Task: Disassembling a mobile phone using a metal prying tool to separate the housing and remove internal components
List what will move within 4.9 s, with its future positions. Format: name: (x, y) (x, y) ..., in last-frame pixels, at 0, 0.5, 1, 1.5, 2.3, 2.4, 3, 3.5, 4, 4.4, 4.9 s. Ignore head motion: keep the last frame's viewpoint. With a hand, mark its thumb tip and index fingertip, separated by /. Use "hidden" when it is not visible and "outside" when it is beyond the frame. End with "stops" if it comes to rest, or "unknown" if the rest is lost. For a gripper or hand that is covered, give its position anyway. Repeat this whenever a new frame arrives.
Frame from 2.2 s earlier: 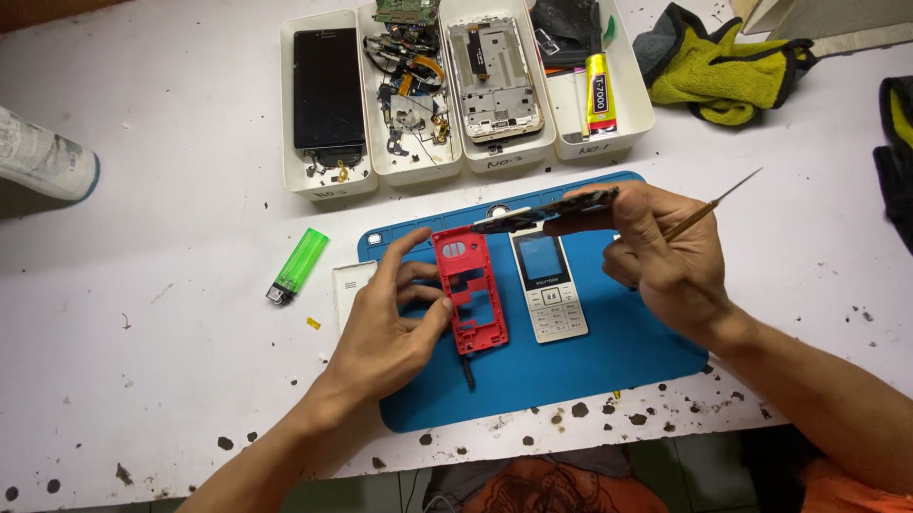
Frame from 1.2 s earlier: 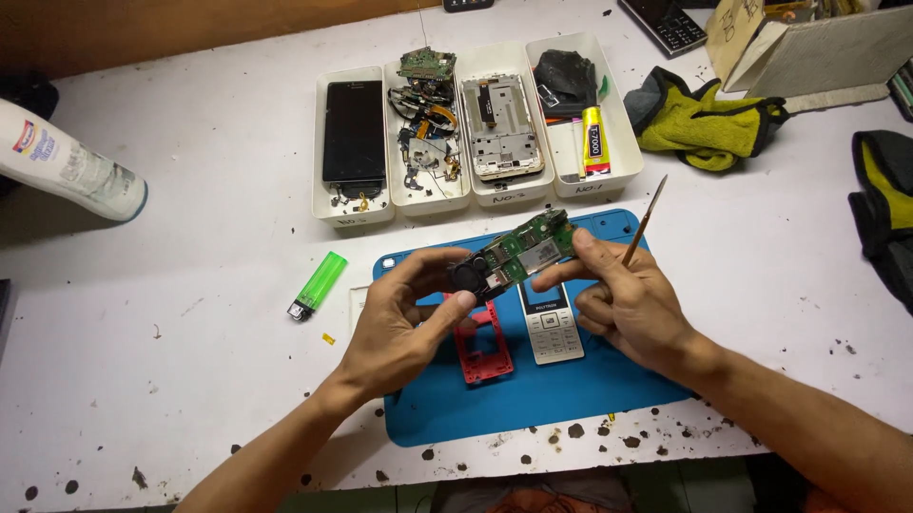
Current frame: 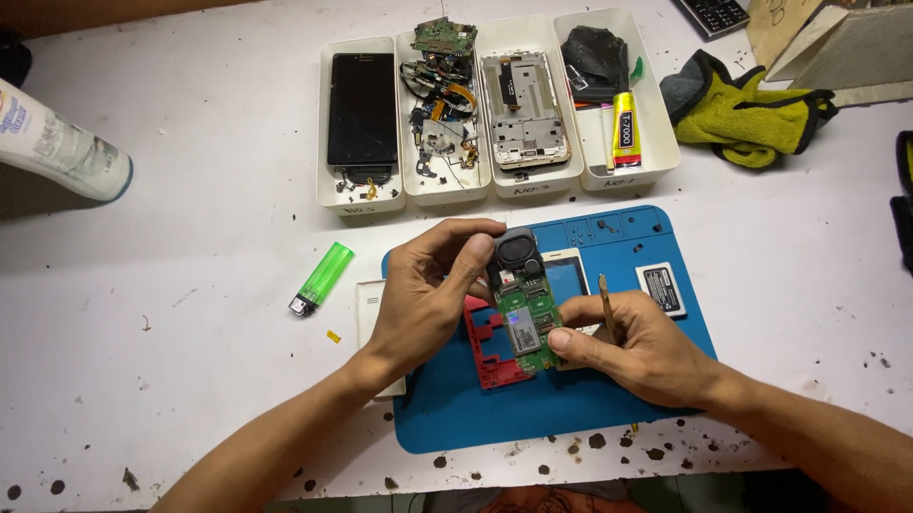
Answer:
green phone circuit board with screen: (525, 299) (501, 304) (489, 318) (493, 323) (510, 328) (513, 330) (515, 348) stops
metal prying tool: (608, 313) (585, 267) (551, 289) (541, 338) (546, 382) stops
left hand: (489, 238)/(508, 227) (486, 311)/(473, 234) (474, 314)/(463, 249) (471, 316)/(472, 254) (479, 326)/(481, 255) (484, 327)/(486, 258) (485, 316)/(495, 278) (476, 304)/(492, 280) (473, 300)/(494, 274) (471, 297)/(484, 279) (466, 286)/(484, 292)
right hand: (549, 333)/(534, 340) (589, 281)/(543, 265) (567, 279)/(546, 270) (545, 339)/(537, 270) (565, 304)/(528, 291) (553, 335)/(524, 304) (540, 362)/(522, 332) (544, 358)/(522, 331) stops

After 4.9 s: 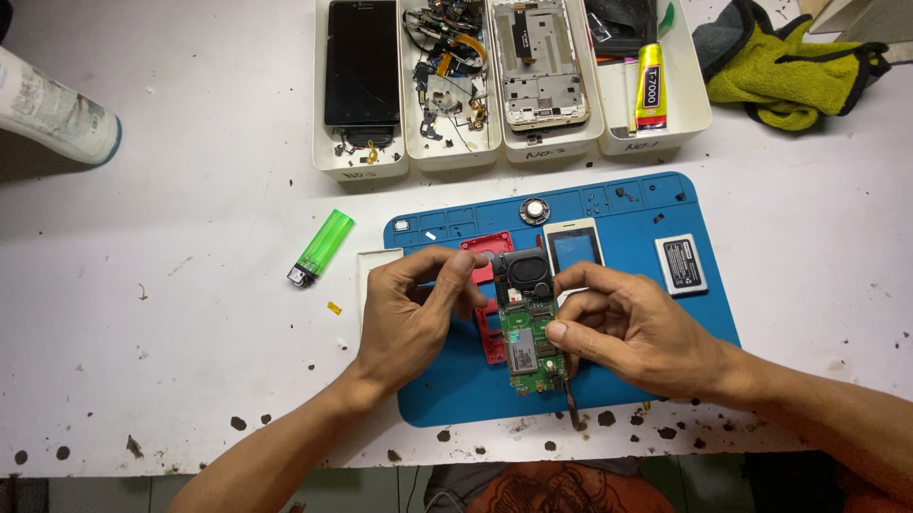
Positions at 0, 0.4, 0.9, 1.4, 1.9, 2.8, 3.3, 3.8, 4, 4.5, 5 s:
green phone circuit board with screen: (529, 321) (528, 320) (524, 326) (524, 327) (527, 328) (530, 316) (540, 329) (533, 323) (527, 313) (508, 285) (509, 248)
left hand: (473, 256)/(492, 264) (476, 275)/(502, 241) (498, 293)/(501, 249) (492, 289)/(501, 253) (488, 285)/(501, 259) (501, 302)/(512, 277) (518, 324)/(529, 293) (509, 313)/(518, 286) (503, 304)/(511, 279) (481, 279)/(488, 247) (471, 268)/(448, 201)
right hand: (559, 332)/(536, 303) (557, 331)/(537, 307) (550, 338)/(532, 308) (551, 339)/(532, 309) (553, 340)/(533, 311) (557, 325)/(537, 297) (557, 302)/(552, 318) (560, 312)/(536, 304) (561, 336)/(533, 288) (552, 340)/(527, 274) (556, 319)/(546, 274)

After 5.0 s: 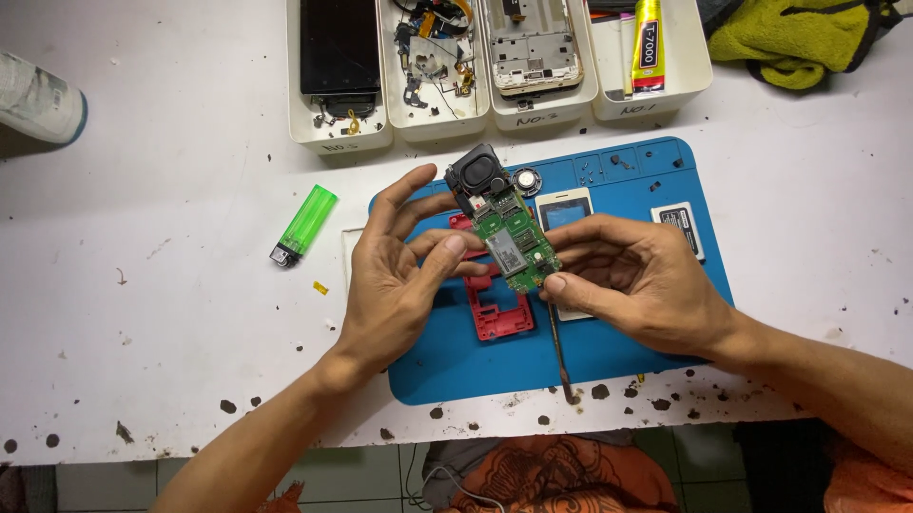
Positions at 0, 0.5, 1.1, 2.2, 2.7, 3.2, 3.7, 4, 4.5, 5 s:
green phone circuit board with screen: (501, 218) (506, 240) (500, 256) (520, 282) (517, 280) (516, 277) (511, 278) (487, 264) (460, 273) (458, 276)
left hand: (461, 240)/(434, 169) (488, 268)/(465, 181) (496, 280)/(468, 191) (503, 292)/(506, 207) (509, 300)/(499, 201) (506, 299)/(500, 202) (502, 295)/(496, 201) (474, 282)/(471, 194) (442, 277)/(438, 206) (439, 283)/(432, 215)
right hand: (550, 291)/(540, 245) (534, 317)/(526, 264) (525, 340)/(519, 279) (537, 294)/(539, 202) (542, 304)/(527, 203) (544, 302)/(527, 203) (536, 312)/(526, 201) (515, 280)/(497, 188) (494, 265)/(471, 194) (525, 336)/(523, 321)

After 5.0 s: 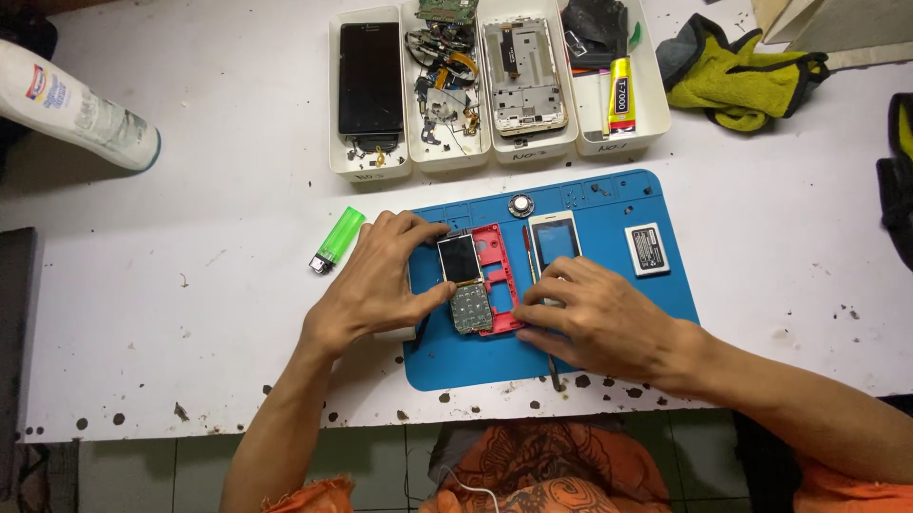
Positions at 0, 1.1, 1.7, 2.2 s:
left hand: (448, 288)/(444, 233) (437, 285)/(442, 221) (482, 362)/(474, 359) (525, 366)/(515, 368)
right hand: (518, 332)/(517, 320) (525, 319)/(515, 300) (535, 355)/(562, 349) (545, 339)/(563, 351)

